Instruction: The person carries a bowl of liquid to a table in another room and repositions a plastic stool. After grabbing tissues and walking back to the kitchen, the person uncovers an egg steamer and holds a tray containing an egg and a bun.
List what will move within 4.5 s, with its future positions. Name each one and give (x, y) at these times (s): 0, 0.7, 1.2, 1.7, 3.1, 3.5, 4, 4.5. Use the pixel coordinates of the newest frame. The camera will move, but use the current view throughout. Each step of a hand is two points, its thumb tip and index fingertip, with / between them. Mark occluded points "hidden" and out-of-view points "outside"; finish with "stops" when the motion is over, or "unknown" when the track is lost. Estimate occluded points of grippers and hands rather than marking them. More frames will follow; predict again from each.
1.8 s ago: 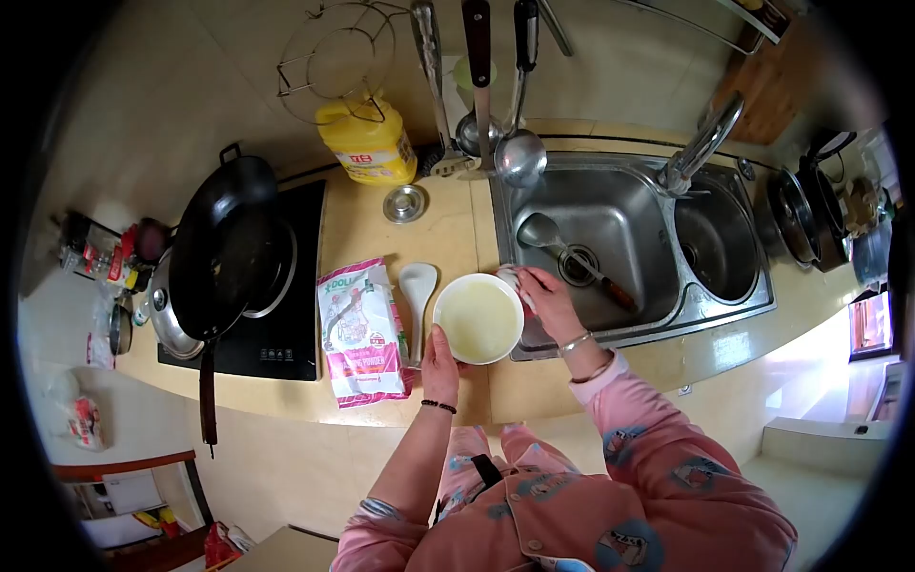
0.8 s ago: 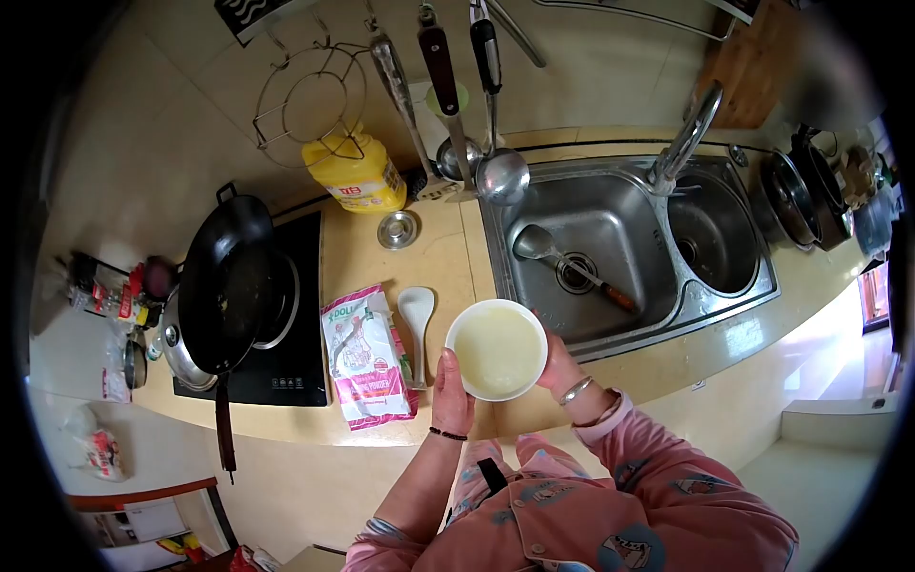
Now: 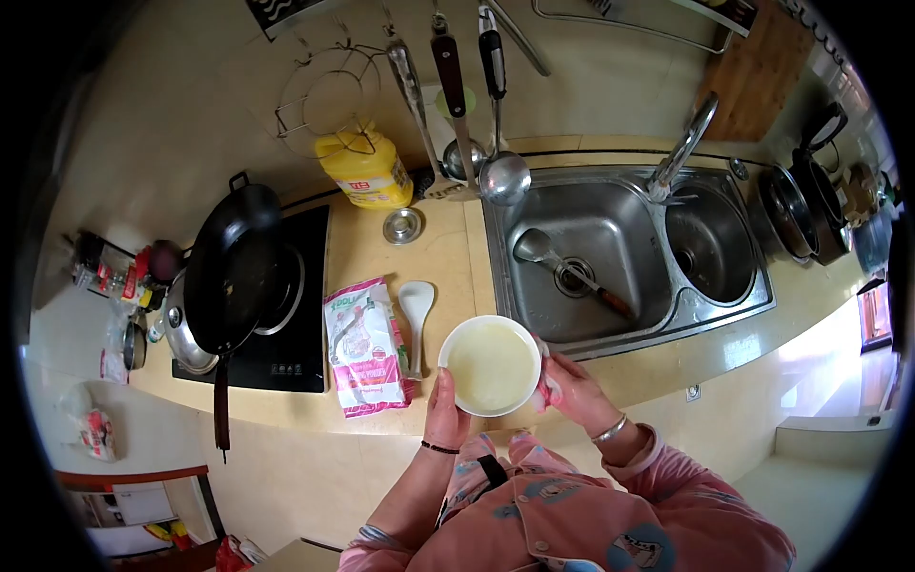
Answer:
white bowl of pale liquid: (489, 366) (379, 462) (283, 547) (215, 550) (136, 527) (134, 532) (132, 533) (136, 547)
pink and white cloth: (542, 375) (473, 341) (473, 341) hidden hidden hidden hidden hidden
left hand: (438, 372)/(462, 355) (334, 479)/(359, 454) (263, 559)/(279, 545) (210, 565)/(217, 548) (138, 539)/(140, 531) (135, 542)/(136, 535) (135, 542)/(135, 536) (139, 554)/(140, 550)
right hand: (549, 360)/(533, 359) (437, 427)/(438, 399) (292, 540)/(296, 540) (204, 537)/(220, 540) (130, 517)/(137, 522) (128, 522)/(134, 527) (125, 525)/(130, 529) (130, 541)/(136, 544)

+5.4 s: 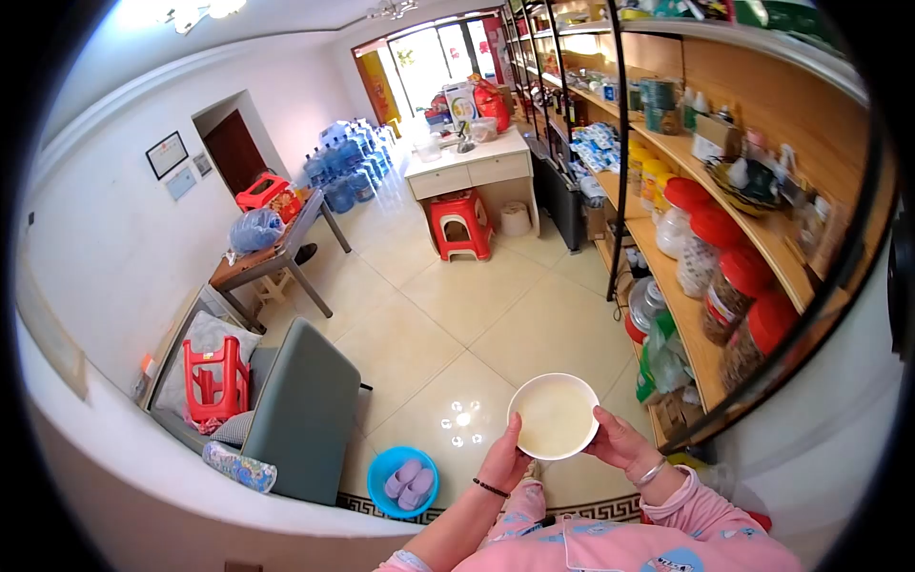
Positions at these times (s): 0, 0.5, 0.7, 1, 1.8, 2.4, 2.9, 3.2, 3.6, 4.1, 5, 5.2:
white bowl of pale liquid: (553, 416) (508, 243) (499, 216) (479, 181) (457, 155) (456, 151) stops
clear bag of seeds: (465, 144) (465, 144) (465, 144) (465, 144) (465, 144) (481, 145) (496, 143) stops
empty translucent plastic tub: (427, 147) (427, 147) (427, 147) (427, 147) (427, 147) (427, 147) (427, 147) (427, 147) (427, 147) (421, 146) (351, 211) (332, 220)
left hand: (514, 413)/(536, 409) (482, 240)/(500, 250) (477, 215)/(492, 221) (461, 181)/(472, 187) (445, 155)/(452, 158) (445, 151)/(452, 156) (451, 150)/(459, 156) (454, 150)/(458, 157) (433, 151)/(437, 162) (421, 150)/(419, 154) (357, 222)/(353, 228) (341, 230)/(338, 236)
right hand: (598, 404)/(573, 412) (536, 233)/(522, 247) (524, 207)/(514, 221) (497, 172)/(491, 184) (471, 148)/(477, 148) (487, 142)/(489, 141) (471, 141)/(470, 143) (471, 143)/(470, 145) (481, 144)/(480, 147) (468, 151)/(469, 154) (377, 192)/(378, 198) (351, 199)/(353, 205)

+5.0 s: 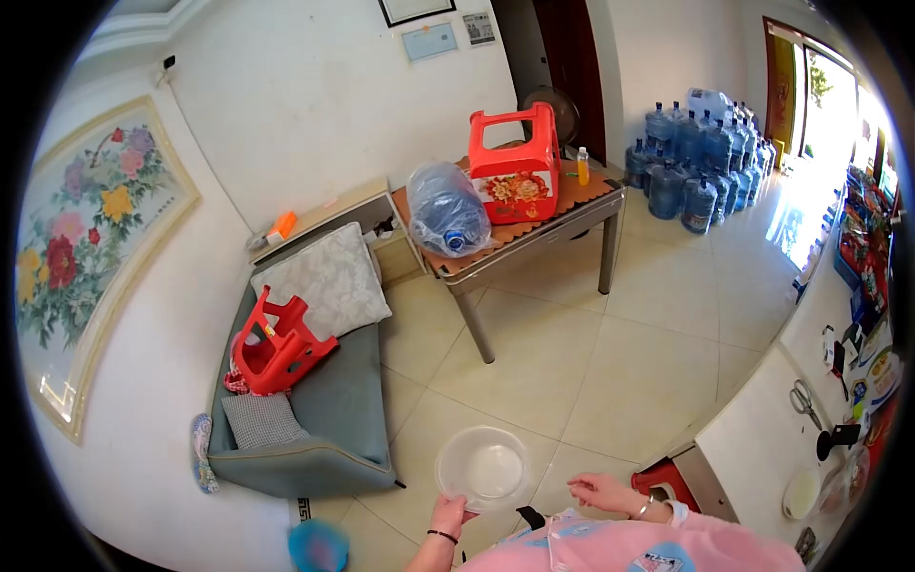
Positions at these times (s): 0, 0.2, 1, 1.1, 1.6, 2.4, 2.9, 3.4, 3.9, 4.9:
empty translucent plastic tub: (485, 469) (445, 441) (391, 349) (383, 335) (404, 243) (454, 216) stops
blue water jug in plastic wrap: (448, 210) (448, 210) (439, 203) (434, 202) (485, 235) (626, 272) (704, 251) (761, 288) (777, 351) (768, 314)
left hand: (466, 498)/(464, 484) (435, 474)/(432, 462) (384, 375)/(384, 378) (376, 358)/(378, 363) (385, 266)/(389, 265) (453, 265)/(451, 274) (549, 299)/(545, 309) (544, 289)/(538, 296) (571, 272)/(563, 279) (511, 143)/(504, 149)
right hand: (574, 491)/(572, 485) (527, 438)/(529, 435) (442, 234)/(446, 239) (448, 240)/(454, 245) (482, 311)/(492, 317) (597, 337)/(590, 347) (679, 303)/(671, 308) (745, 322)/(740, 324) (769, 375)/(762, 382) (655, 288)/(654, 292)

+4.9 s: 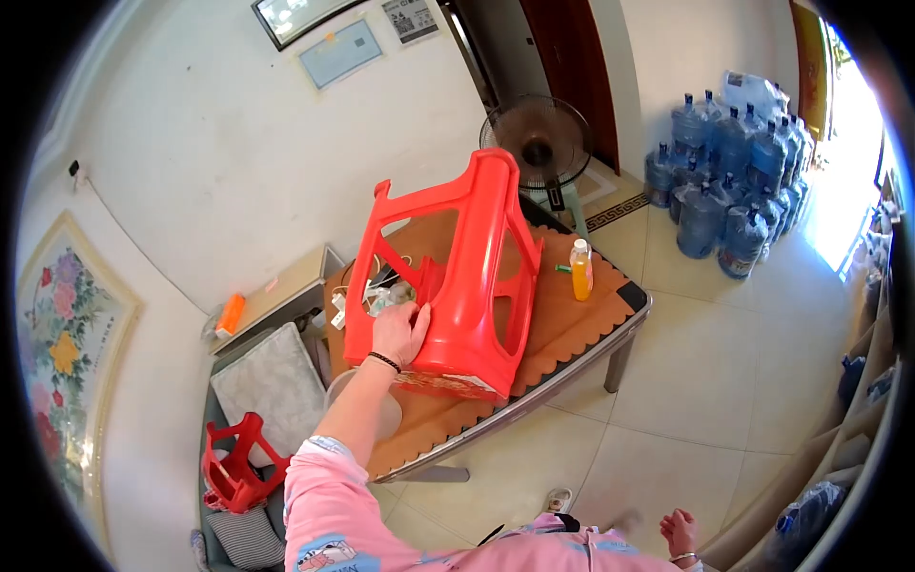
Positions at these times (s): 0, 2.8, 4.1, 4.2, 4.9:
red plastic stool with floral seat: (446, 283) hidden hidden hidden (376, 490)
small orange drink bottle: (580, 270) hidden hidden (802, 525) hidden

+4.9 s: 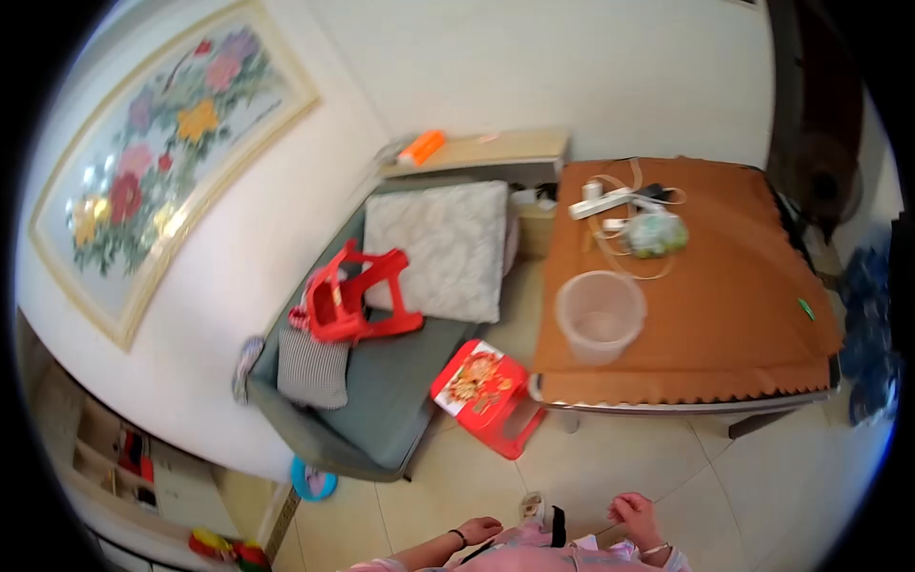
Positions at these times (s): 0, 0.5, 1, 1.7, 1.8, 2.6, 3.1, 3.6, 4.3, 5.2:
red plastic stool with floral seat: (357, 295) (357, 295) (357, 295) (355, 307) (362, 311) (416, 360) (473, 413) (485, 401) (485, 401) hidden
left hand: (502, 529)/(499, 525) (425, 488)/(425, 488) (360, 416)/(365, 419) (322, 417)/(327, 419) (312, 396)/(319, 398) (337, 329)/(344, 329) (392, 383)/(391, 374) (404, 435)/(416, 432) (408, 426)/(412, 411) (254, 547)/(235, 543)
right hand: (619, 500)/(614, 501) (493, 419)/(493, 435) (336, 344)/(345, 336) (344, 294)/(347, 298) (355, 296)/(357, 303) (489, 383)/(479, 390) (506, 433)/(510, 437) (451, 445)/(456, 447) (406, 441)/(413, 442) outside

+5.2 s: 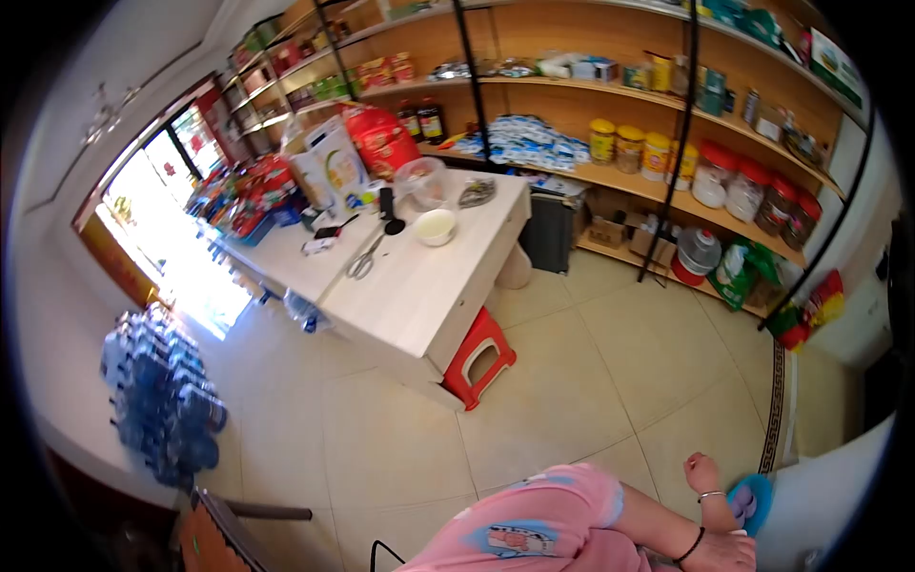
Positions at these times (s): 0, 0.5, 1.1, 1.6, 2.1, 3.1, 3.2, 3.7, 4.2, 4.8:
dark green tissue pack: (310, 219) (310, 219) (310, 219) (310, 219) (301, 215) (396, 301) (405, 303) (361, 288) (339, 290) (339, 290)
white tissues: hidden hidden hidden hidden hidden (459, 291) (400, 326) (450, 302) (467, 377) (463, 401)
left hand: outside (515, 528)/(512, 509) (334, 352)/(304, 339) (318, 227)/(293, 221) (308, 220)/(284, 210) (397, 321)/(377, 272) (403, 322)/(385, 273) (369, 303)/(336, 274) (418, 241)/(422, 250) (422, 239)/(431, 246)
right hand: (687, 463)/(690, 463) (601, 524)/(602, 520) (408, 374)/(413, 373) (365, 317)/(369, 317) (372, 322)/(376, 322) (464, 306)/(467, 299) (409, 332)/(410, 323) (469, 306)/(476, 313) (469, 380)/(475, 392) (467, 404)/(473, 416)

